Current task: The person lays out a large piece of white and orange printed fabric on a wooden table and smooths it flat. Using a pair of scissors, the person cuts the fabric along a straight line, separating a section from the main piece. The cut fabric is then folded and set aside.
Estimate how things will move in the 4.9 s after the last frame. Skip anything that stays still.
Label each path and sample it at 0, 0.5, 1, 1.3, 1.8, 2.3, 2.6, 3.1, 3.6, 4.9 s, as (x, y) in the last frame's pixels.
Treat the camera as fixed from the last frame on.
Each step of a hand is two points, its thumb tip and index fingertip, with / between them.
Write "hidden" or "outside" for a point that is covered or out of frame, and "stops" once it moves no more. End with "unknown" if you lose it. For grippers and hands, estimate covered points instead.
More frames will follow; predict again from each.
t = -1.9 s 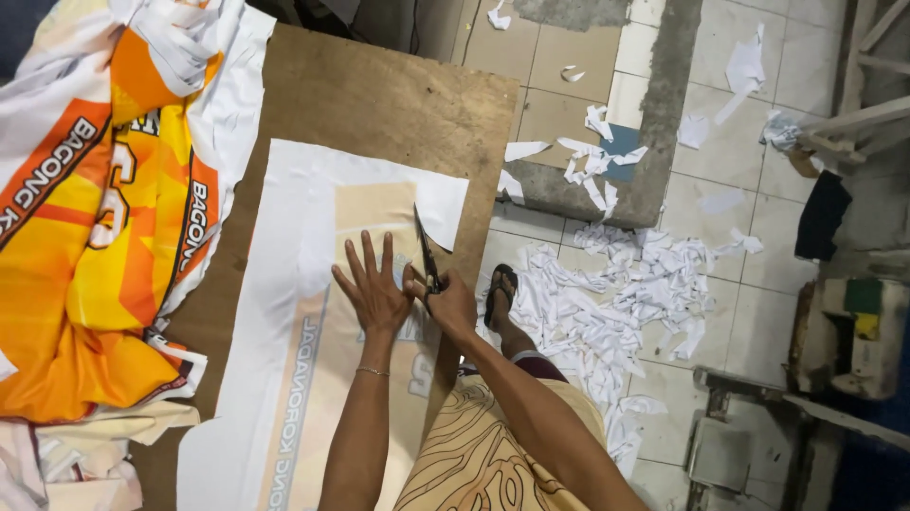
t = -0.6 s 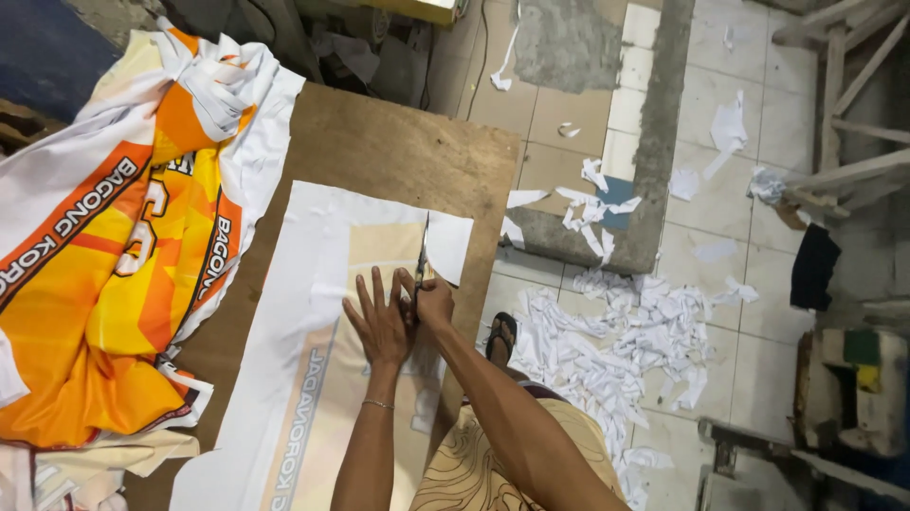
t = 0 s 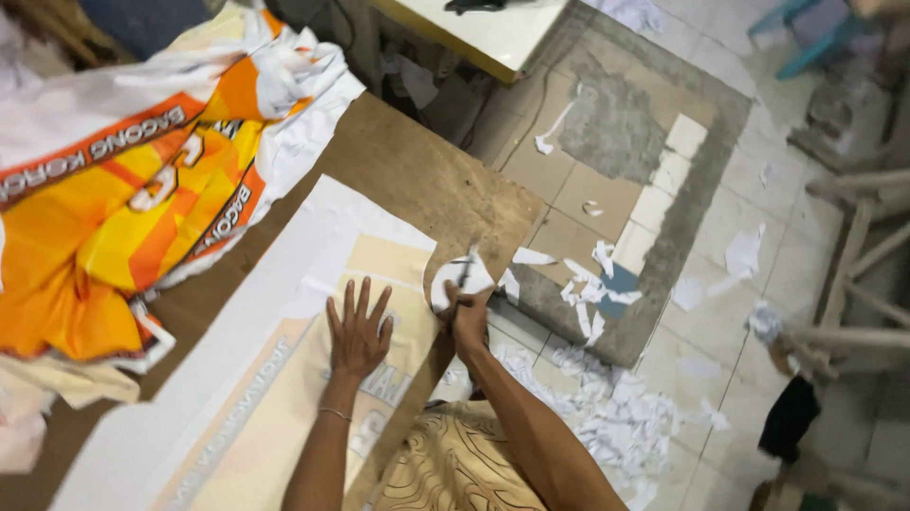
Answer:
black-handled scissors: (464, 277) (508, 264) (464, 253) (462, 248) (466, 251) (463, 251) (441, 246) (425, 243) (416, 243) (370, 199)
small curved white fabric scrap: (455, 280) (544, 271) hidden hidden hidden hidden hidden hidden hidden hidden
left hand: (391, 321)/(391, 289) (513, 302)/(501, 293) (425, 302)/(390, 289) (424, 301)/(389, 288) (425, 299)/(389, 287) (425, 299)/(388, 286) (427, 299)/(390, 287) (416, 277)/(395, 273) (418, 278)/(395, 272) (418, 257)/(380, 267)
right hand: (446, 284)/(457, 300) (521, 276)/(528, 275) (494, 276)/(490, 253) (486, 266)/(483, 249) (480, 264)/(480, 254) (482, 265)/(481, 254) (460, 259)/(461, 249) (456, 250)/(447, 242) (436, 258)/(436, 243) (395, 193)/(380, 189)

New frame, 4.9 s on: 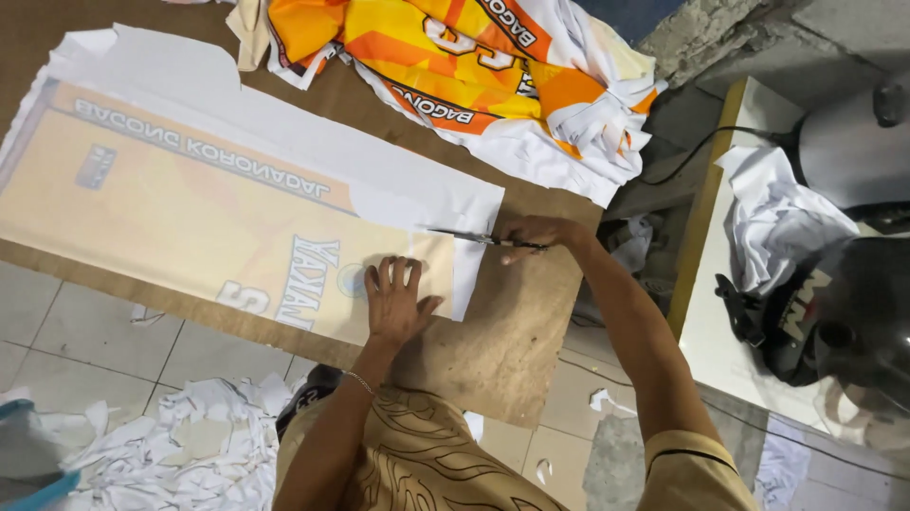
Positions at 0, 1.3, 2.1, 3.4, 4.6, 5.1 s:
black-handled scissors: (486, 238) (444, 237) (397, 241) (326, 206) (477, 270) (505, 280)
left hand: (436, 302)/(416, 265) (438, 307)/(418, 271) (320, 272)/(317, 249) (296, 266)/(307, 249) (353, 292)/(356, 251) (274, 268)/(263, 223)
right hand: (498, 264)/(500, 246) (456, 263)/(463, 239) (394, 279)/(426, 253) (317, 236)/(327, 237) (463, 283)/(481, 280) (427, 294)/(444, 276)

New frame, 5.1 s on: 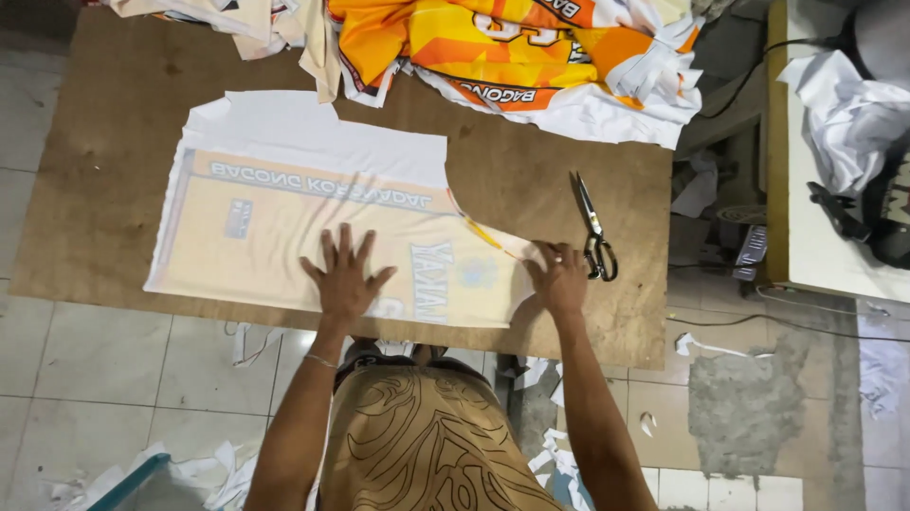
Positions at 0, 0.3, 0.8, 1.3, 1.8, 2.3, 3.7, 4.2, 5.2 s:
black-handled scissors: (593, 230) (593, 230) (593, 230) (593, 230) (593, 230) (593, 230) (547, 221) (476, 194) (427, 192)
white and pale orange printed fabric panel: (320, 227) (315, 228) (341, 244) (353, 250) (362, 254) (355, 255) (331, 233) (322, 247) (322, 247)
left hand: (391, 266)/(373, 228) (377, 281)/(362, 240) (173, 275)/(158, 275) (177, 276)/(161, 274) (197, 172)/(196, 166) (200, 158)/(183, 148) (423, 188)/(422, 173) (432, 250)/(416, 239) (428, 266)/(418, 241)
right hand: (526, 259)/(538, 240) (542, 258)/(545, 255) (544, 277)/(563, 273) (556, 280)/(574, 279) (560, 291)/(576, 285) (562, 290)/(579, 283) (572, 246)/(570, 234) (500, 215)/(491, 190) (435, 219)/(442, 189)

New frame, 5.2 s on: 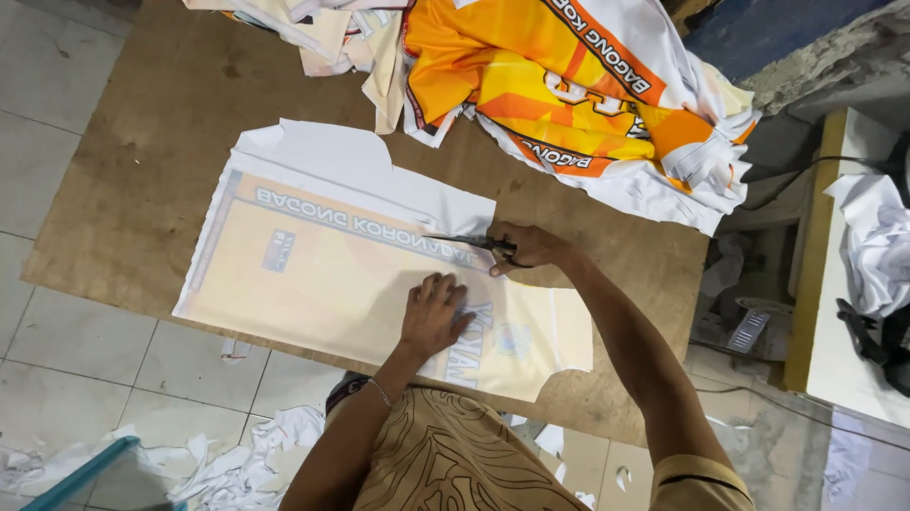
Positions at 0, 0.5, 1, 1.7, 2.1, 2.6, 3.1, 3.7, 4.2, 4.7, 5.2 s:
black-handled scissors: (481, 243) (457, 236) (429, 227) (388, 219) (367, 215) (331, 199) (292, 191) (254, 174) (367, 177) (500, 282) (318, 397)
white and pale orange printed fabric panel: (370, 277) (370, 277) (370, 277) (370, 277) (370, 277) (370, 277) (370, 277) (370, 277) (370, 277) (420, 278) (450, 277)
long white fabric offcut: hidden hidden hidden (334, 164) (334, 164) (334, 164) (334, 164) (334, 164) (482, 282) hidden hidden
left hand: (470, 318)/(463, 290) (466, 322)/(460, 291) (466, 326)/(459, 292) (424, 304)/(422, 281) (326, 271)/(313, 240) (324, 274)/(314, 244) (322, 275)/(313, 243) (325, 272)/(309, 235) (455, 338)/(463, 310) (295, 359)/(298, 336) (293, 313)/(291, 309)
right hand: (488, 277)/(496, 242) (465, 271)/(479, 239) (436, 261)/(450, 229) (392, 254)/(412, 222) (366, 250)/(391, 223) (333, 237)/(356, 204) (294, 227)/(317, 194) (245, 211)/(281, 184) (342, 230)/(380, 200) (503, 316)/(512, 300) (298, 432)/(319, 415)

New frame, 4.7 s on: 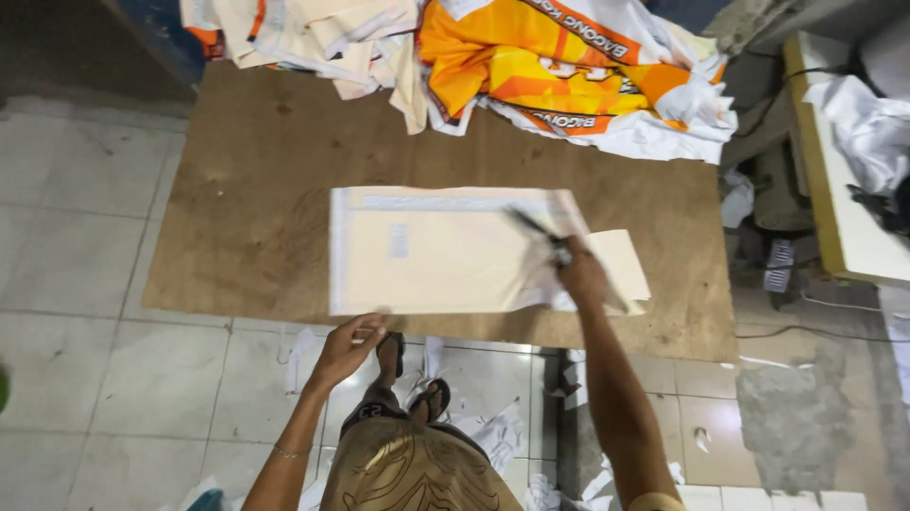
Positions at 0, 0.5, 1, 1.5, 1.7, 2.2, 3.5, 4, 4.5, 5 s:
black-handled scissors: (543, 234) (410, 363) (365, 358) (358, 344) (355, 333) (351, 293) (355, 241) (433, 249) (622, 257) (688, 313)
white and pale orange printed fabric panel: (469, 253) (494, 248) (480, 246) (475, 245) (475, 247) (478, 248) (489, 247) (498, 248) (546, 252) (549, 270)
left hand: (386, 328)/(382, 313) (370, 299)/(367, 297) (361, 322)/(354, 305) (351, 324)/(338, 307) (348, 326)/(337, 308) (344, 336)/(338, 313) (346, 335)/(339, 319) (408, 308)/(407, 293) (521, 231)/(524, 217) (492, 240)/(488, 228)
right hand: (554, 261)/(558, 245) (402, 392)/(414, 381) (348, 375)/(358, 382) (339, 373)/(358, 377) (343, 347)/(355, 361) (348, 302)/(352, 328) (339, 238)/(354, 262) (414, 258)/(435, 263) (599, 261)/(608, 272) (663, 313)/(662, 331)

